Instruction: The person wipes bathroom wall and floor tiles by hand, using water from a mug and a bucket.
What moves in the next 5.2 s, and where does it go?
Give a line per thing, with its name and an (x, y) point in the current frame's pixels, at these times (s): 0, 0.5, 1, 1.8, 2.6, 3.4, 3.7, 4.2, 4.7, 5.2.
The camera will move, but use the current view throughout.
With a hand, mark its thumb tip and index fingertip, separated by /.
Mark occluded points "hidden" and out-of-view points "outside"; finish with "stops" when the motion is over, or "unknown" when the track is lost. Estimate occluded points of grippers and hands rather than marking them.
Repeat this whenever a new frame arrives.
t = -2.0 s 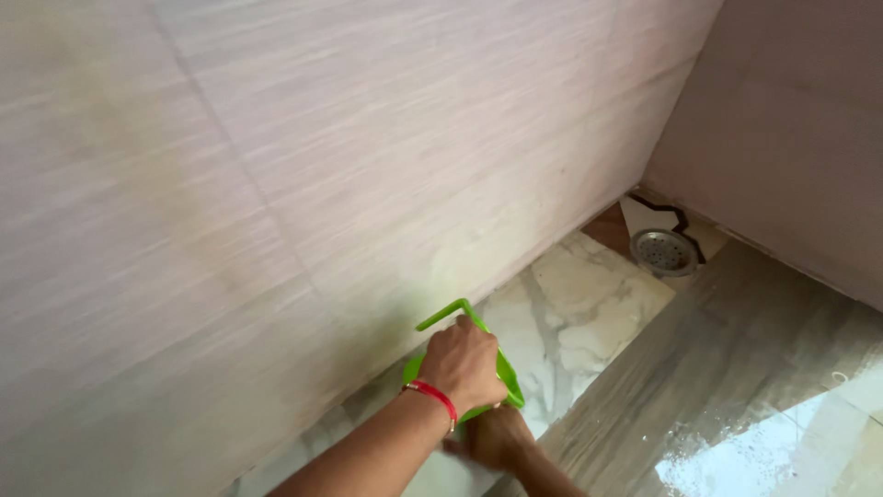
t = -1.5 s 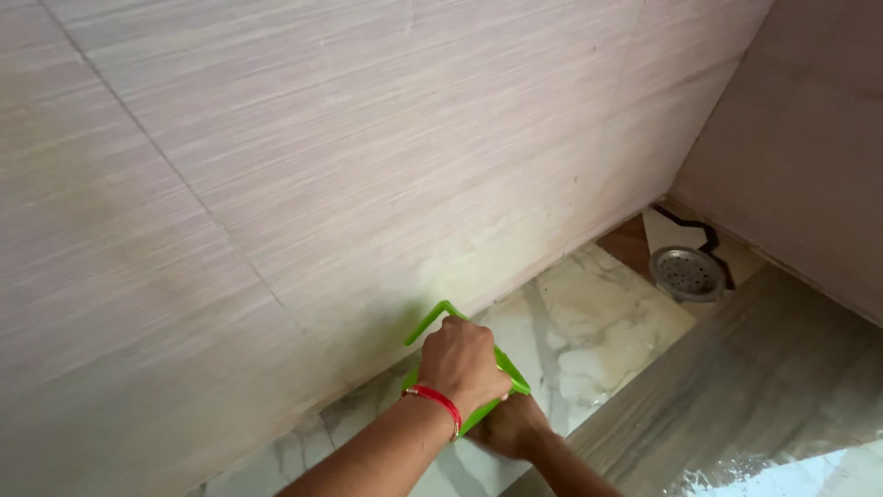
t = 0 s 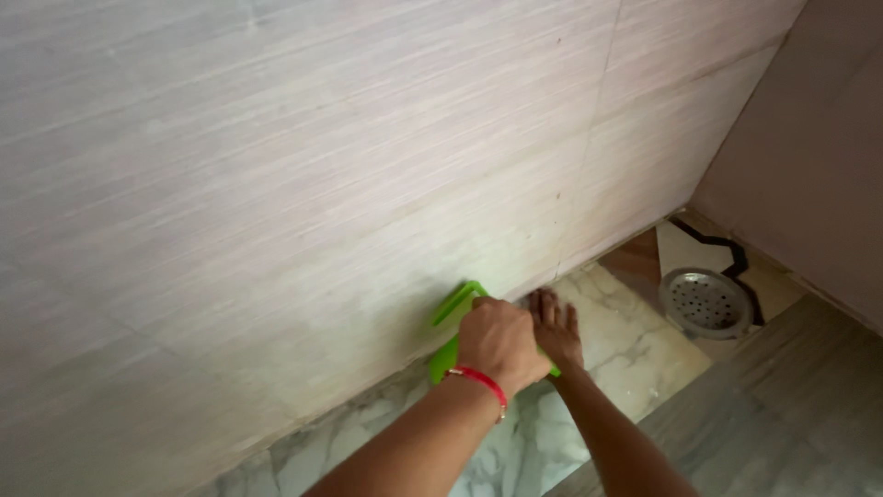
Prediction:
green plastic mug: (486, 351) (489, 349) (487, 349) (482, 352) (483, 351) (489, 358) (494, 349) (506, 343) (466, 351) (396, 345)
left hand: (530, 357)/(511, 337) (527, 354)/(509, 340) (524, 354)/(504, 338) (521, 358)/(502, 340) (521, 361)/(500, 338) (531, 374)/(510, 349) (543, 359)/(523, 329) (544, 352)/(524, 334) (497, 388)/(461, 348) (413, 385)/(373, 358)
right hand: (529, 330)/(536, 290) (533, 315)/(559, 274) (527, 323)/(533, 285) (518, 366)/(528, 324) (498, 376)/(501, 334) (528, 332)/(534, 297) (499, 377)/(503, 344) (502, 408)/(512, 355) (465, 432)/(504, 377) (455, 396)/(462, 335)

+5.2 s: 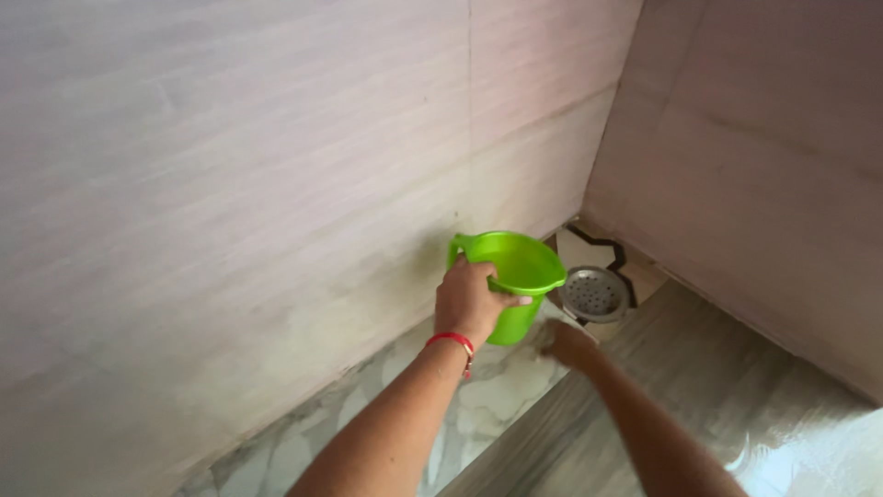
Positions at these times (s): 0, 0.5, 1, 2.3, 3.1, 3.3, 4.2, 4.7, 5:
green plastic mug: (510, 283) (531, 263) (640, 216) (615, 262) (565, 274) stops
left hand: (528, 302)/(500, 281) (531, 286)/(510, 269) (584, 312)/(559, 285) (568, 296)/(577, 266) (554, 292)/(563, 271) (564, 285)/(570, 264) (578, 281)/(581, 257) (572, 286)/(590, 263) (590, 271)/(602, 241)
right hand: (530, 354)/(544, 309) (548, 300)/(541, 263) (637, 257)/(649, 245) (624, 327)/(623, 311) (564, 307)/(570, 284) (561, 285)/(573, 263) (581, 282)/(584, 253) (579, 293)/(595, 269) (599, 267)/(605, 242)

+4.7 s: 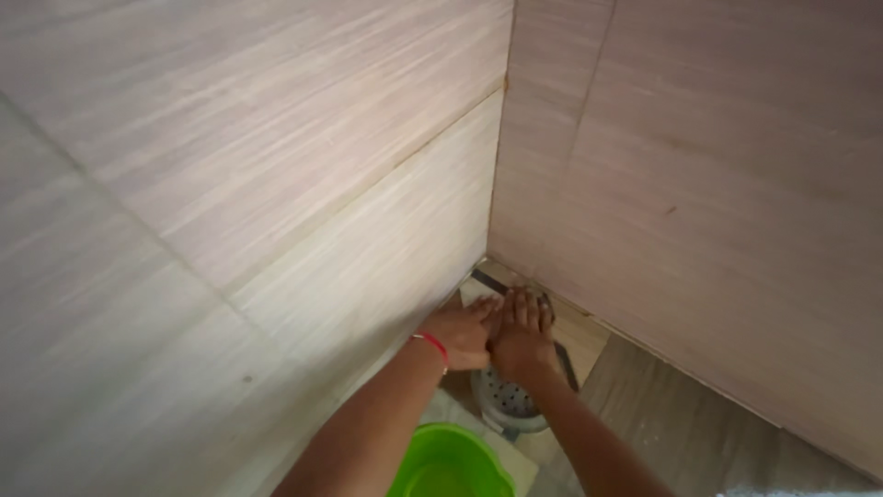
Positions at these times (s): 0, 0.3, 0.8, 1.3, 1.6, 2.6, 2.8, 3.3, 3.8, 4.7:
left hand: (483, 355)/(498, 303) (501, 314)/(505, 260) (488, 314)/(499, 258) (520, 307)/(526, 247) (593, 339)/(606, 280) (705, 427)/(727, 352) (702, 438)/(721, 365) (725, 428)/(741, 351) (667, 411)/(687, 352) (664, 428)/(675, 349)
right hand: (494, 342)/(507, 299) (509, 291)/(508, 252) (502, 318)/(521, 275) (533, 301)/(534, 261) (598, 336)/(612, 294) (711, 410)/(728, 367) (710, 422)/(735, 381) (731, 408)/(749, 364) (677, 402)/(695, 358) (660, 428)/(697, 364)

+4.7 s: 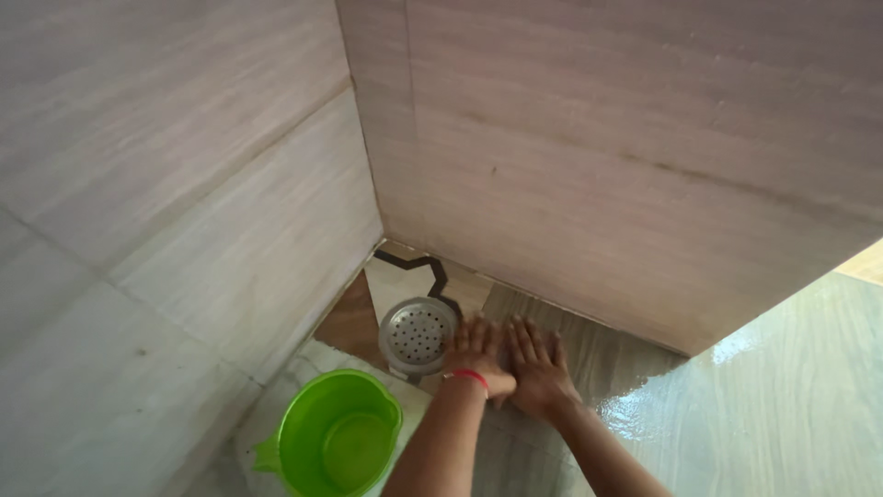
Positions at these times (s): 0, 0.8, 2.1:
left hand: (499, 397)/(495, 321) (461, 402)/(442, 351) (449, 407)/(418, 358)
right hand: (498, 397)/(514, 327) (459, 395)/(455, 352) (423, 405)/(401, 380)

